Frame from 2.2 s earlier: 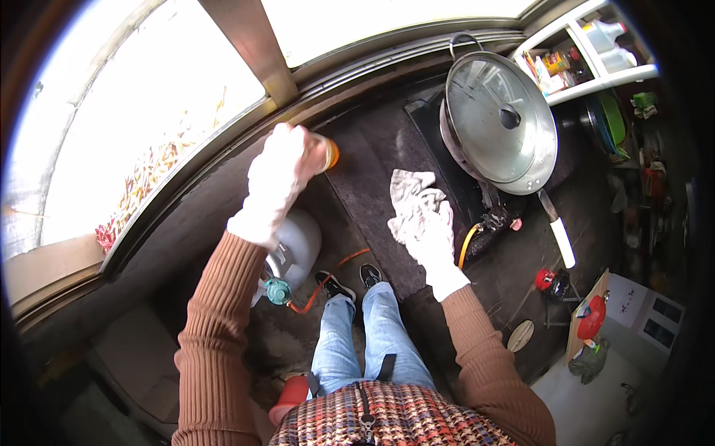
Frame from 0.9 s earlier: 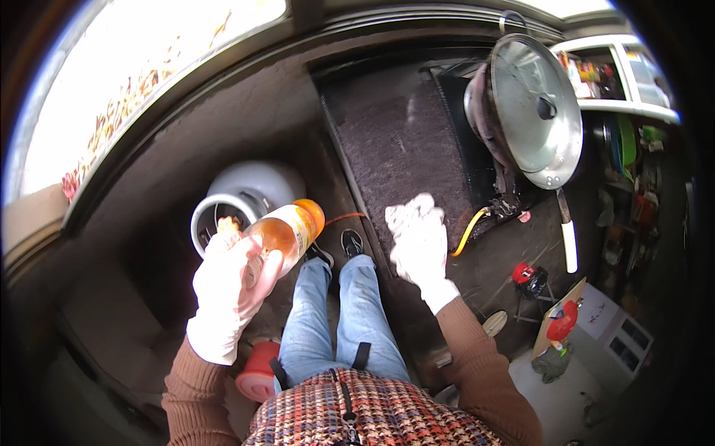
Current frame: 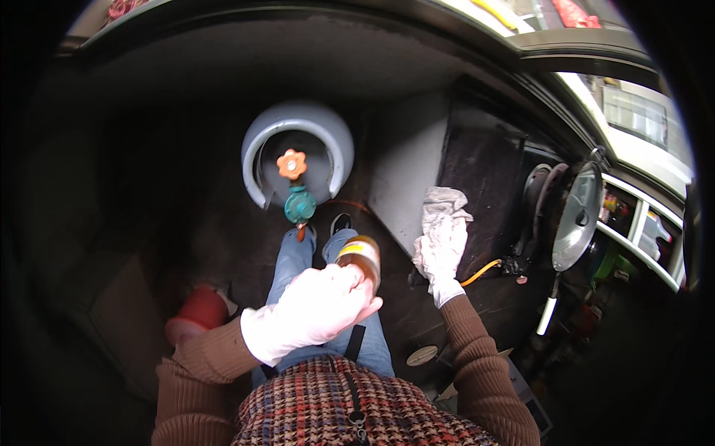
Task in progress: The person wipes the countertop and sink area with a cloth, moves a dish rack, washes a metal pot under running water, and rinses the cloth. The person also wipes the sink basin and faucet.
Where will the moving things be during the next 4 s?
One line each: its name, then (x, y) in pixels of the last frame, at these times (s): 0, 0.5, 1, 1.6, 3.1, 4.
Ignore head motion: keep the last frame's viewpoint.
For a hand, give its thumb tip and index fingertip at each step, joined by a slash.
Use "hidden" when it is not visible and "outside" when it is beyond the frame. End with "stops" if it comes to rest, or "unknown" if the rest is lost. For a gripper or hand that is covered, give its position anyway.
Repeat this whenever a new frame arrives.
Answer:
grey-white cleaning cloth: (444, 221) (453, 130) (515, 160) (514, 148) (488, 232) (473, 187)
plastic bottle of amber liquid: (357, 263) (407, 228) (473, 165) (521, 115) stops
left hand: (372, 306)/(366, 289) (429, 268)/(429, 248) (542, 152)/(544, 148) (492, 202)/(509, 193) (467, 184)/(477, 162) (537, 145)/(559, 123)
right hand: (424, 241)/(438, 218) (439, 152)/(465, 129) (516, 167)/(537, 163) (514, 148)/(518, 153) (471, 235)/(482, 235) (480, 193)/(487, 189)

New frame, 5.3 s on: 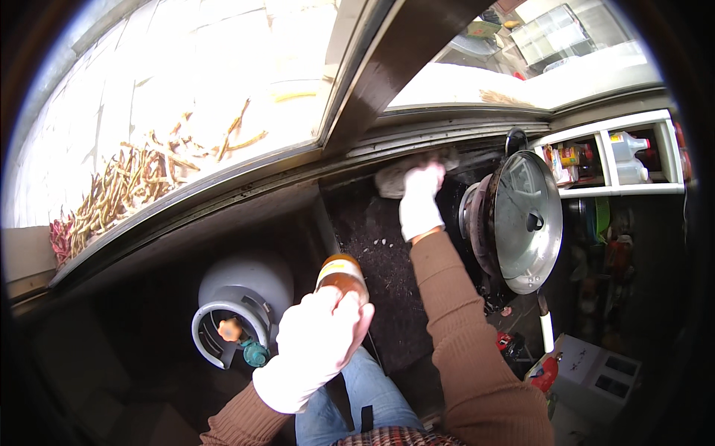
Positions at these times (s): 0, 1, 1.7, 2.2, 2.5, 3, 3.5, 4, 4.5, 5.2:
grey-white cleaning cloth: (408, 174) (449, 180) (473, 169) (380, 206) (408, 292) (406, 194) (342, 242) (392, 221) (439, 312) (449, 358)
plastic bottle of amber liquid: (341, 283) (328, 314) (316, 321) (302, 317) (316, 288) (305, 313) (297, 311) (392, 205) (398, 189) (417, 197)
left hand: (365, 310)/(355, 296) (344, 341)/(338, 326) (335, 356)/(320, 340) (306, 334)/(304, 331) (316, 303)/(317, 298) (293, 325)/(293, 325) (288, 324)/(291, 327) (413, 193)/(409, 186) (432, 168)/(432, 144) (270, 437)/(286, 435)
right hand: (417, 157)/(419, 162) (417, 180)/(455, 174) (453, 174)/(464, 169) (346, 248)/(349, 244) (393, 333)/(397, 320) (364, 185)/(375, 184) (358, 240)/(350, 234) (341, 237)/(356, 210) (409, 317)/(429, 301) (442, 358)/(443, 352)

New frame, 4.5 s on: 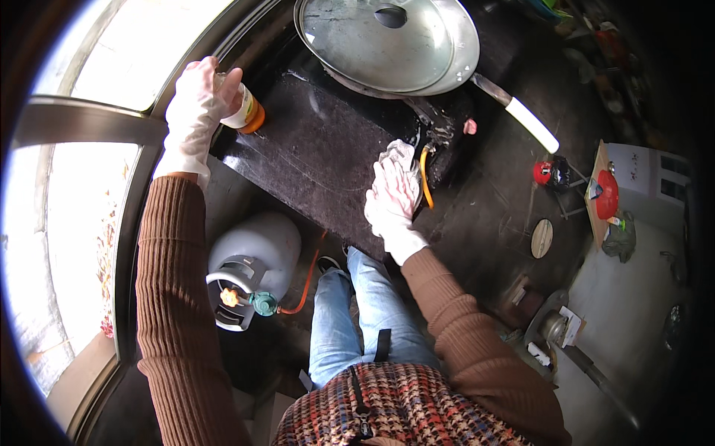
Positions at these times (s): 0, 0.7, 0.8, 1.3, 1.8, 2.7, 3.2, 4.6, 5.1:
grey-white cleaning cloth: (398, 169) (450, 212) (460, 256) (550, 265) (610, 242) (571, 70) (554, 63) outside outside
left hand: (232, 72)/(213, 62) (281, 371)/(272, 363) (287, 373)/(277, 368) (526, 318)/(548, 302) (578, 240)/(579, 217) (563, 69)/(553, 63) (577, 71)/(561, 61) (511, 141)/(499, 142) (503, 145)/(494, 144)
right hand: (370, 193)/(378, 165) (441, 216)/(438, 208) (463, 231)/(469, 219) (580, 256)/(570, 250) (639, 226)/(627, 213) (586, 57)/(578, 54) (552, 51)/(532, 58) outside (348, 9)/outside

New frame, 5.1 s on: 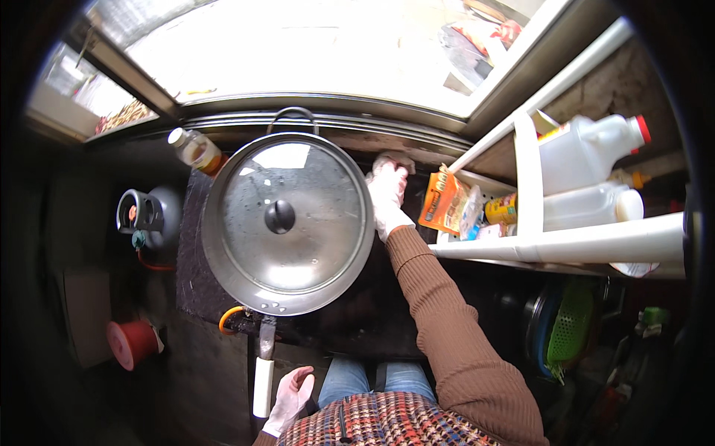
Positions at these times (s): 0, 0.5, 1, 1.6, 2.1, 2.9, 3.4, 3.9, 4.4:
grey-white cleaning cloth: (391, 169) (368, 182) (417, 292) (392, 293) (379, 275) (477, 315) (524, 375) (553, 432) (572, 428)
left hand: (312, 378)/(311, 370) (310, 380)/(311, 372) (356, 354)/(355, 342) (384, 328)/(383, 317) (363, 332)/(361, 321) (399, 355)/(405, 344) (471, 396)/(481, 388) (550, 410)/(553, 407) (580, 401)/(581, 395)
right hand: (373, 178)/(392, 163) (358, 195)/(360, 183) (418, 308)/(416, 294) (397, 285)/(396, 275) (388, 272)/(392, 263) (460, 307)/(458, 291) (513, 365)/(512, 360) (545, 424)/(545, 422) (573, 432)/(573, 428)

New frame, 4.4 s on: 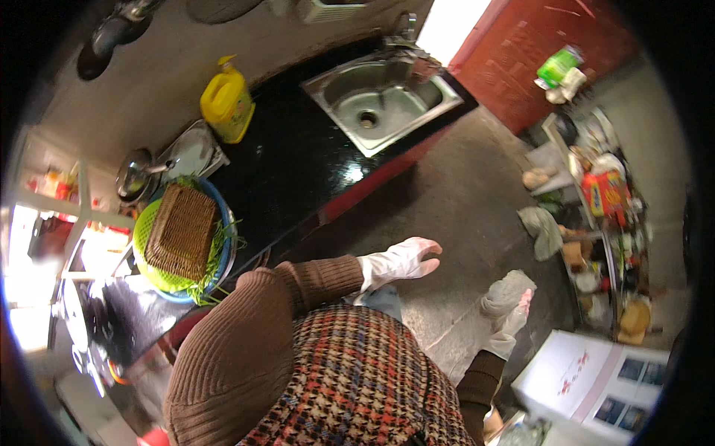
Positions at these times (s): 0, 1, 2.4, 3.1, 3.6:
grey-white cleaning cloth: (506, 294) (307, 150) (236, 176) (228, 182) (228, 182)
stack of basins, colanders and wicker basket: (184, 237) (184, 237) (184, 237) (184, 240) (182, 255)
left hand: (434, 264)/(437, 251) (328, 168)/(312, 148) (257, 188)/(234, 187) (248, 260)/(245, 258) (243, 266)/(233, 267)
right hand: (524, 294)/(525, 284) (395, 163)/(393, 167) (401, 179)/(395, 183) (264, 179)/(253, 173) (232, 219)/(219, 215)

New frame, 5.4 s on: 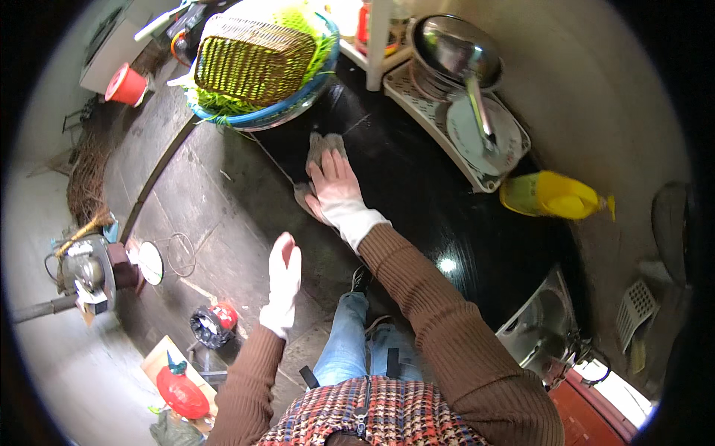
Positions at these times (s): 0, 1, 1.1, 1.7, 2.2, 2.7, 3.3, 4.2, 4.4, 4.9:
grey-white cleaning cloth: (322, 167) (510, 278) (511, 278) (511, 277) (495, 273) (424, 135) (462, 110) (475, 210) (455, 142) (489, 148)
white dish rack with plate and steel bowls: (460, 123) (463, 121) (462, 119) (446, 137) (388, 198) (368, 215) (381, 176) (382, 179) (374, 182) (394, 185)
small steel pot with long handle: (458, 54) (458, 54) (451, 52) (408, 64) (316, 134) (261, 245) (286, 205) stops
left hand: (293, 250)/(287, 237) (420, 120)/(413, 126) (425, 117)/(420, 125) (403, 130)/(410, 136) (333, 210)/(334, 207) (317, 251)/(312, 238) (337, 203)/(343, 199) (345, 199)/(350, 181) (350, 202)/(353, 183) (350, 208)/(350, 194)
right hand: (309, 199)/(314, 164) (488, 272)/(514, 264) (489, 273)/(516, 265) (488, 273)/(515, 266) (470, 281)/(488, 263) (413, 154)/(409, 134) (455, 114)/(469, 101) (471, 226)/(477, 204) (457, 162)/(453, 140) (478, 144)/(498, 141)

